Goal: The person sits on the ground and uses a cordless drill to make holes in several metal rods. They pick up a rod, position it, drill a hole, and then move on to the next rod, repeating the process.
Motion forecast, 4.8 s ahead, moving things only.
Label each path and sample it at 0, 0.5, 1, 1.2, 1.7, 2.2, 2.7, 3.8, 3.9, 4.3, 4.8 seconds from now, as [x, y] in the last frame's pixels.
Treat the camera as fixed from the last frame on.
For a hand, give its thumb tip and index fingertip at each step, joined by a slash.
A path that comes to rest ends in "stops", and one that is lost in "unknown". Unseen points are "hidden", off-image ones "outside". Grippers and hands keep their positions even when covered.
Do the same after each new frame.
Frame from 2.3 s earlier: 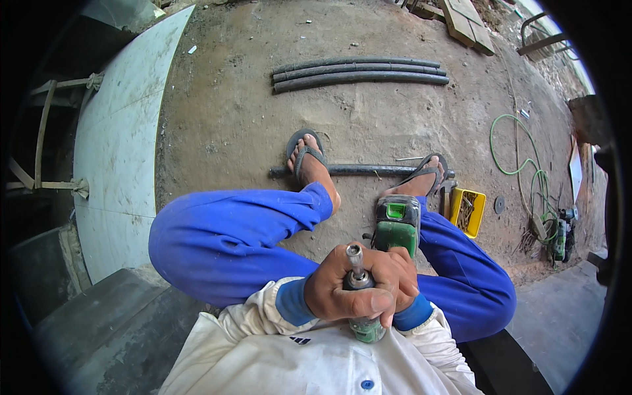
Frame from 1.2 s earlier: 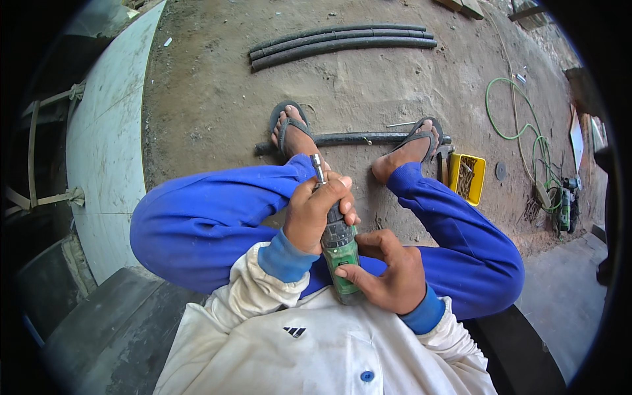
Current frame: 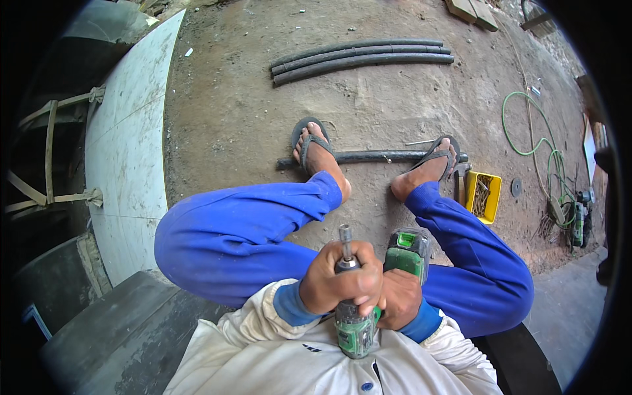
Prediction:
green cordless drill: [357, 318] [356, 299] [403, 267] [404, 271] [388, 293] [404, 277] [397, 275] [436, 250] [452, 225] [420, 232] [413, 227]
left hand: [369, 279]/[362, 281] [304, 195]/[355, 181] [392, 256]/[391, 205] [400, 267]/[396, 208] [372, 274]/[392, 264] [386, 257]/[412, 250] [369, 258]/[396, 247] [367, 130]/[388, 103] [368, 116]/[371, 106] [378, 157]/[380, 173] [401, 186]/[407, 198]
right hand: [364, 307]/[373, 296] [364, 295]/[363, 264] [383, 270]/[393, 251] [378, 280]/[391, 246] [372, 296]/[367, 271] [376, 284]/[381, 268] [368, 291]/[376, 264] [432, 260]/[439, 216] [451, 243]/[454, 200] [438, 230]/[435, 216] [430, 220]/[429, 212]

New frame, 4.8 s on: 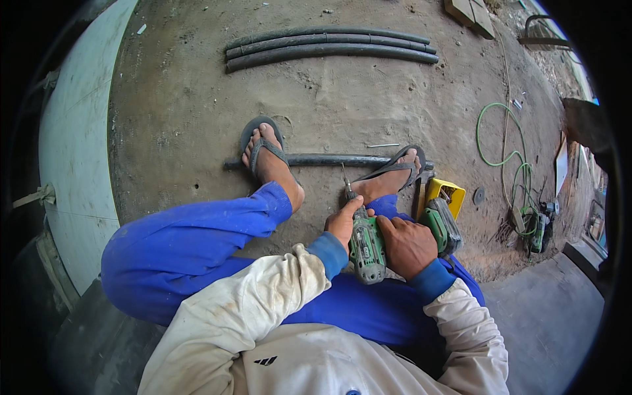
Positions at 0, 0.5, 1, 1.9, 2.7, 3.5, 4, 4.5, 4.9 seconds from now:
left hand: [358, 195]/[364, 205] [360, 189]/[366, 201] [359, 185]/[368, 196] [358, 210]/[366, 220] [359, 211]/[373, 227] [363, 217]/[367, 234] [363, 215]/[369, 235] [364, 213]/[369, 235] [365, 209]/[369, 233]

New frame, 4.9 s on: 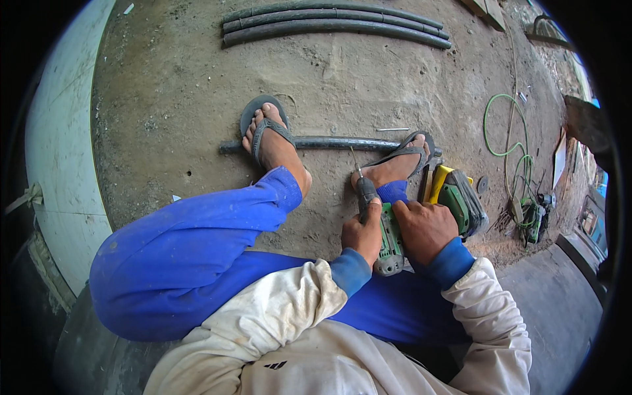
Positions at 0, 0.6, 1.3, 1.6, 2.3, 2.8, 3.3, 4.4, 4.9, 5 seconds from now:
green cordless drill: [388, 230] [386, 231] [379, 227] [379, 227] [380, 225] [379, 227] [379, 229] [527, 287] [482, 214] [456, 203]
dark gray pipe: [335, 143] [335, 143] [335, 143] [335, 143] [335, 143] [335, 143] [335, 143] [346, 140] [342, 129] [342, 129]
long brass screw: [354, 155] [354, 155] [354, 155] [354, 155] [354, 155] [354, 155] [354, 155] hidden hidden [346, 109]
left hand: [376, 197]/[378, 222] [375, 200]/[375, 224] [393, 252]/[356, 225] [387, 274]/[352, 236] [388, 275]/[352, 235] [389, 276]/[358, 239] [386, 274]/[356, 238] [338, 151]/[343, 137] [329, 139]/[333, 117] [331, 137]/[333, 118]
right hand: [403, 221]/[405, 215] [401, 224]/[403, 219] [400, 222]/[402, 213] [404, 223]/[399, 201] [402, 223]/[403, 212] [401, 223]/[404, 216] [402, 221]/[402, 211] [509, 270]/[522, 261] [455, 213]/[462, 205] [431, 210]/[441, 202]

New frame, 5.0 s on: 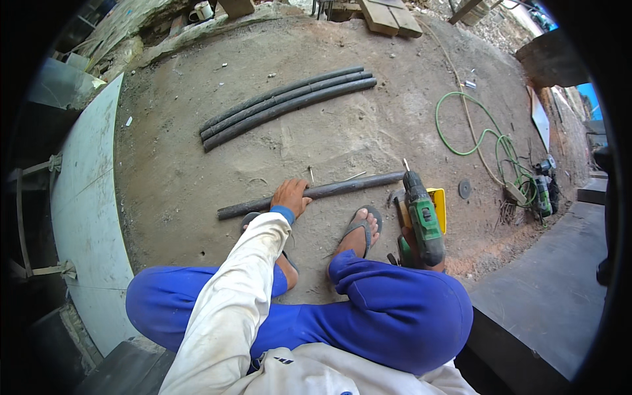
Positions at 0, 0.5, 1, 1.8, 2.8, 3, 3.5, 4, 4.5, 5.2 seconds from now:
green cordless drill: [422, 215] [377, 229] [375, 234] [362, 224] [361, 227] [392, 223] [411, 214] [408, 211] [397, 222] [402, 216]
dark gray pipe: [314, 193] [335, 152] [388, 149] [299, 132] [321, 156] [337, 148] [342, 145] [345, 146] [328, 170] [326, 170]
long brass screw: [311, 175] [335, 178] [371, 183] hidden hidden [333, 172] [346, 161] [346, 165] [332, 183] [334, 181]
left hand: [309, 202]/[306, 186] [315, 169]/[309, 171] [351, 170]/[353, 179] [268, 156]/[272, 151] [318, 177]/[310, 169] [325, 168]/[318, 159] [336, 159]/[332, 156] [338, 165]/[328, 156] [321, 200]/[308, 186] [319, 198]/[309, 191]
right hand: [401, 231]/[409, 221] [380, 247]/[392, 223] [371, 193]/[372, 178] [371, 215]/[371, 212] [369, 247]/[383, 222] [389, 239]/[390, 218] [406, 217]/[396, 214] [398, 217]/[393, 214] [385, 232]/[380, 223] [388, 228]/[387, 227]

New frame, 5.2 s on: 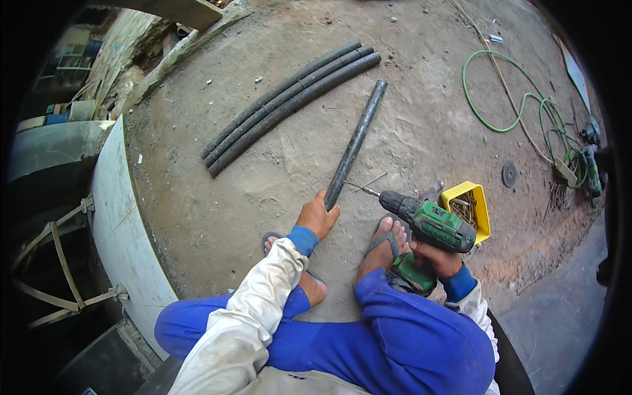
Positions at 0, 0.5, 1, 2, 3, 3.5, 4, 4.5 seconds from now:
green cordless drill: [433, 223] [427, 225] [435, 232] [429, 220] [433, 222] [431, 224] [385, 221] [382, 226]
dark gray pipe: [341, 176] [340, 173] [338, 180] [338, 176] [336, 174] [334, 174] [337, 167] [348, 165]
long brass screw: [353, 185] [352, 184] [352, 184] [353, 183] [351, 181] [350, 181] [354, 188] [367, 189]
left hand: [338, 207]/[327, 200] [338, 207]/[323, 191] [430, 218]/[424, 202] [331, 215]/[323, 212] [331, 213]/[321, 211] [331, 212]/[321, 208] [330, 210]/[316, 211] [341, 210]/[325, 210]
right hand: [412, 245]/[412, 241] [409, 245]/[408, 228] [410, 249]/[411, 225] [410, 241]/[412, 231] [411, 247]/[411, 234] [415, 247]/[420, 229] [388, 214]/[393, 201] [374, 202]/[382, 195]

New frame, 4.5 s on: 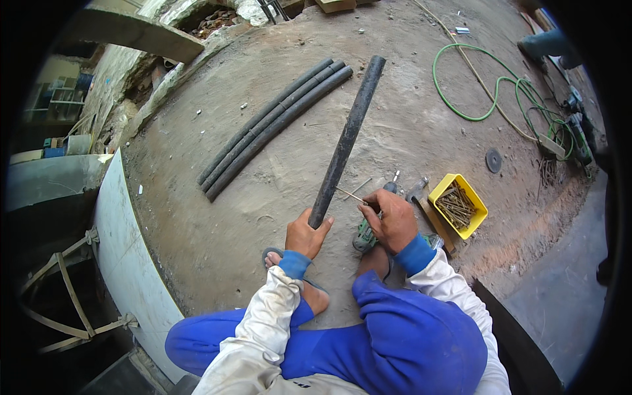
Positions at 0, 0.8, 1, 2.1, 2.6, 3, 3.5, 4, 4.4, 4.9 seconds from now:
dark gray pipe: [333, 176] [333, 178] [336, 184] [339, 188] [340, 188] [341, 189] [343, 188] stops
left hand: [332, 219]/[318, 221] [329, 222]/[314, 222] [330, 226]/[317, 222] [331, 224]/[317, 210] [330, 225]/[316, 211] [330, 224]/[318, 211] [332, 227]/[319, 214] [331, 225]/[320, 209] [331, 224]/[319, 209] [336, 225]/[324, 209]
right hand: [360, 206]/[367, 199] [353, 207]/[362, 202] [358, 209]/[361, 214] [358, 205]/[365, 205] [361, 204]/[367, 201] [361, 206]/[360, 214] [362, 210]/[368, 206] [360, 204]/[370, 201] [364, 198]/[372, 207] [373, 209]/[379, 208]

